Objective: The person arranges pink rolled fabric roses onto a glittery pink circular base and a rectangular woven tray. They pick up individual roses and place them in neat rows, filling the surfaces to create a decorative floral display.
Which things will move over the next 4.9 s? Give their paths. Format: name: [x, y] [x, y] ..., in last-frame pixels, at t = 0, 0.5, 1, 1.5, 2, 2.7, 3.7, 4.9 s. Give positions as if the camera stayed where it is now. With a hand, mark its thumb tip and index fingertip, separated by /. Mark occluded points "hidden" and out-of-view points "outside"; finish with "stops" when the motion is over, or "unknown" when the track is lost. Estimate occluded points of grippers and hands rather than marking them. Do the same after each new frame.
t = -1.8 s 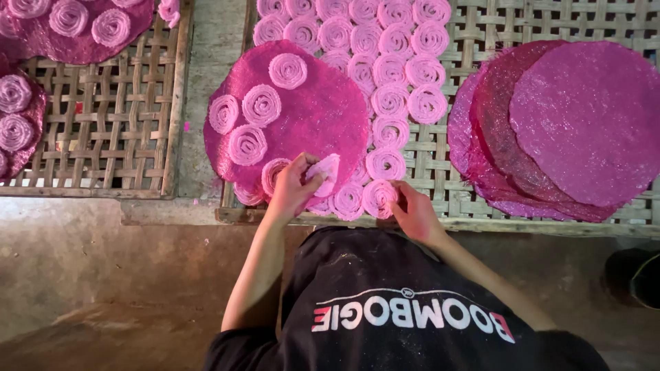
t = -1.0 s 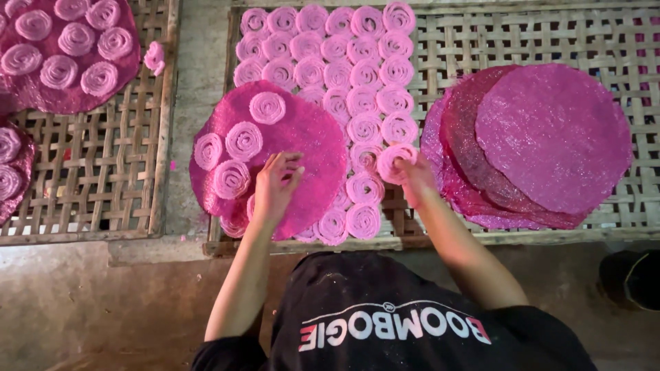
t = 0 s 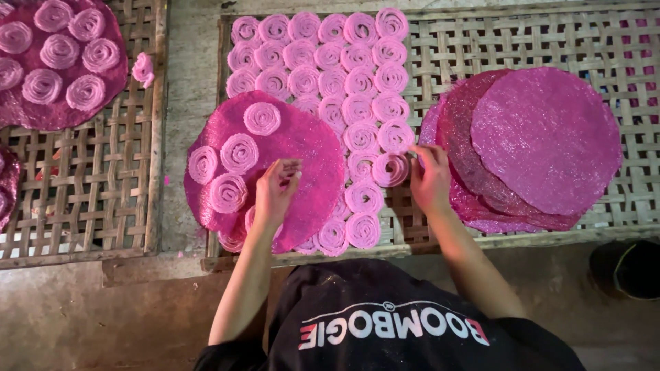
pink rolled rose: [262, 118] [262, 118] [262, 118] [266, 122] [399, 179] hidden [382, 195] [382, 195]
pink rolled rose: [239, 153] [239, 153] [239, 153] [239, 153] [245, 145] [302, 170] [417, 220] [383, 224]
pink rolled rose: [228, 193] [228, 193] [228, 193] [228, 193] [228, 193] [228, 193] [355, 209] [351, 203]
left hand: [298, 175]/[298, 162] [291, 167]/[290, 155] [250, 131]/[234, 118] [263, 123]/[254, 111] [262, 144]/[240, 125] [304, 179]/[300, 170] [335, 208]/[345, 192] [338, 200]/[338, 188]
right hand: [414, 159]/[412, 147] [395, 166]/[397, 163] [400, 167]/[409, 159] [398, 163]/[407, 150] [409, 173]/[401, 163] [383, 194]/[372, 190] [416, 221]/[415, 203] [355, 215]/[359, 199]

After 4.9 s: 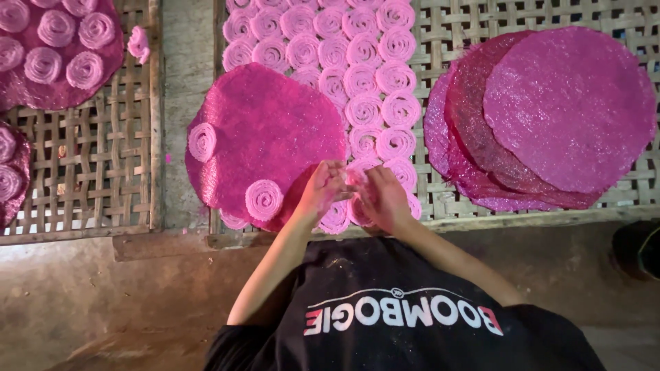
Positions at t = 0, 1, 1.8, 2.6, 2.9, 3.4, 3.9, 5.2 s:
pink rolled rose: [356, 178] [387, 120] outside outside stops
pink rolled rose: [202, 142] [202, 142] [202, 142] [197, 138] [244, 88] [428, 5] [421, 1] [410, 1]
glittery pink round sheet: [266, 146] [266, 146] [266, 146] [266, 146] [259, 144] [251, 137] stops
left hand: [344, 176]/[344, 164] [378, 125]/[377, 117] [249, 159]/[243, 150] [192, 141]/[185, 146] [243, 92]/[239, 87] [231, 173]/[218, 160] [222, 186]/[213, 176] [266, 186]/[259, 186]
right hand: [361, 192]/[365, 175] [394, 117]/[386, 106] outside [368, 61]/[366, 49] [301, 80]/[290, 89] [429, 1]/outside [419, 3]/outside [362, 119]/[355, 114]

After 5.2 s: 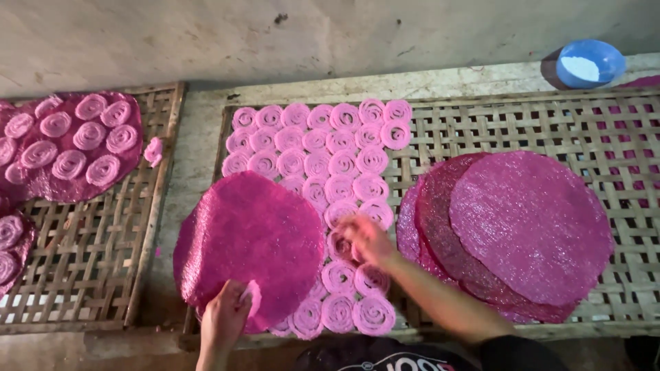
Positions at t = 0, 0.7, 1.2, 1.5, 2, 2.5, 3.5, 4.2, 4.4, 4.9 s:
pink rolled rose: [251, 298] [397, 156] [395, 138] [398, 139] [388, 141] stops
left hand: [251, 293]/[244, 292] [384, 158]/[384, 150] [385, 148]/[383, 132] [392, 148]/[390, 144] [386, 139]/[387, 139] [383, 131]/[384, 120] [390, 126]/[391, 116] [381, 133]/[388, 127] [379, 131]/[387, 124] [371, 138]/[380, 130]
right hand: [347, 231]/[342, 225] [402, 158]/[403, 146] [405, 147]/[408, 129] [405, 143]/[409, 137] [404, 128]/[403, 121] [403, 129]/[399, 123] [399, 125]/[400, 123] [399, 127]/[400, 124] [397, 124]/[402, 123] [400, 126]/[407, 125]

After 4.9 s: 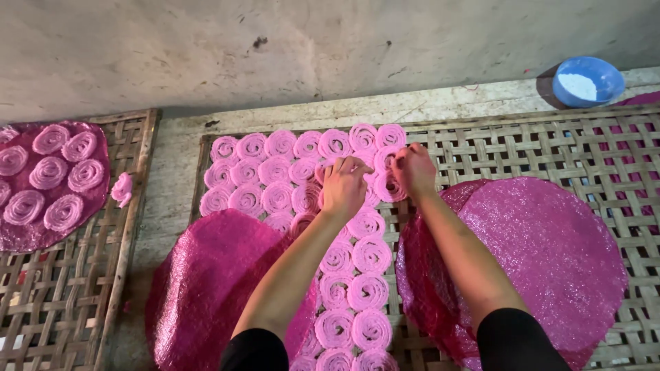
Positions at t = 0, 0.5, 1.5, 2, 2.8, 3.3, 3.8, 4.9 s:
pink rolled rose: [386, 161] [389, 157] [359, 172] stops
glittery pink round sheet: [225, 292] [225, 292] [275, 316] [493, 217] [525, 228] [457, 261] [453, 272] outside
stack of glittery pink round sheets: [513, 271] [513, 271] [513, 271] [513, 271] [513, 271] [444, 264] [430, 277] outside
left hand: [362, 181]/[371, 172] [348, 201]/[360, 193] [349, 363]/[344, 342] [376, 368]/[377, 344] [398, 317]/[401, 294] [382, 245]/[361, 228] [370, 263]/[343, 230] [351, 331]/[341, 319]
right hand: [393, 161]/[400, 160] [401, 154]/[404, 150] [341, 281]/[344, 280] [541, 261]/[561, 262] [583, 197]/[589, 182] [513, 278]/[539, 271] [477, 274]/[518, 247] outside

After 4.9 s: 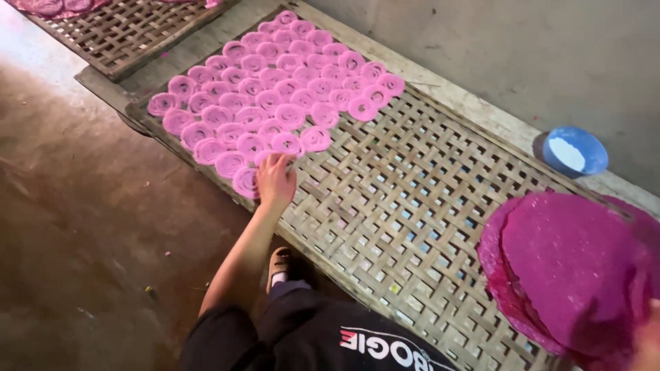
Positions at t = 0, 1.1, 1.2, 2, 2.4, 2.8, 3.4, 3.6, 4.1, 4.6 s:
glittery pink round sheet: [583, 268] outside stops
stack of glittery pink round sheets: [572, 278] [658, 264] stops
dark pink round sheets with roses: hidden outside outside outside outside outside outside outside [29, 23] [41, 32]
left hand: [292, 174]/[292, 160] [295, 129]/[295, 116] [288, 126]/[289, 112] [119, 141]/[120, 127] outside [10, 17]/[22, 6] outside outside outside outside
right hand: [632, 282]/outside [318, 132]/[325, 123] [317, 134]/[322, 124] [162, 128]/[161, 122] [65, 56]/[67, 51] [133, 5]/[142, 2] outside outside [106, 37]/[116, 31] [121, 38]/[128, 45]

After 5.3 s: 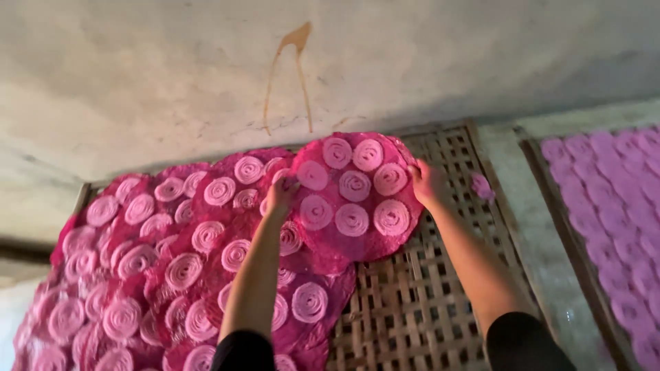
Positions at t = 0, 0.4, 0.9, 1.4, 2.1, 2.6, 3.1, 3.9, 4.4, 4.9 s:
glittery pink round sheet with roses: [354, 194] [364, 178] [395, 223] [535, 278] outside outside stops
dark pink round sheets with roses: [359, 247] [382, 224] [396, 280] [557, 351] outside outside stops
pink rolled rose: [368, 155] [368, 155] [368, 155] [368, 155] [368, 155] outside outside outside stops
pink rolled rose: [337, 153] [337, 153] [337, 153] [337, 153] [337, 153] [337, 153] outside outside outside outside
pink rolled rose: [390, 179] [390, 179] [390, 179] [390, 179] [390, 179] [390, 179] [390, 179] [390, 179] outside outside
left hand: [299, 185]/[295, 180] [312, 180]/[300, 164] [346, 179]/[344, 162] [476, 205]/[475, 181] outside outside outside outside outside outside
right hand: [408, 166]/[413, 164] [415, 162]/[425, 155] [455, 212]/[452, 205] [655, 288]/[640, 272] outside outside outside outside outside outside

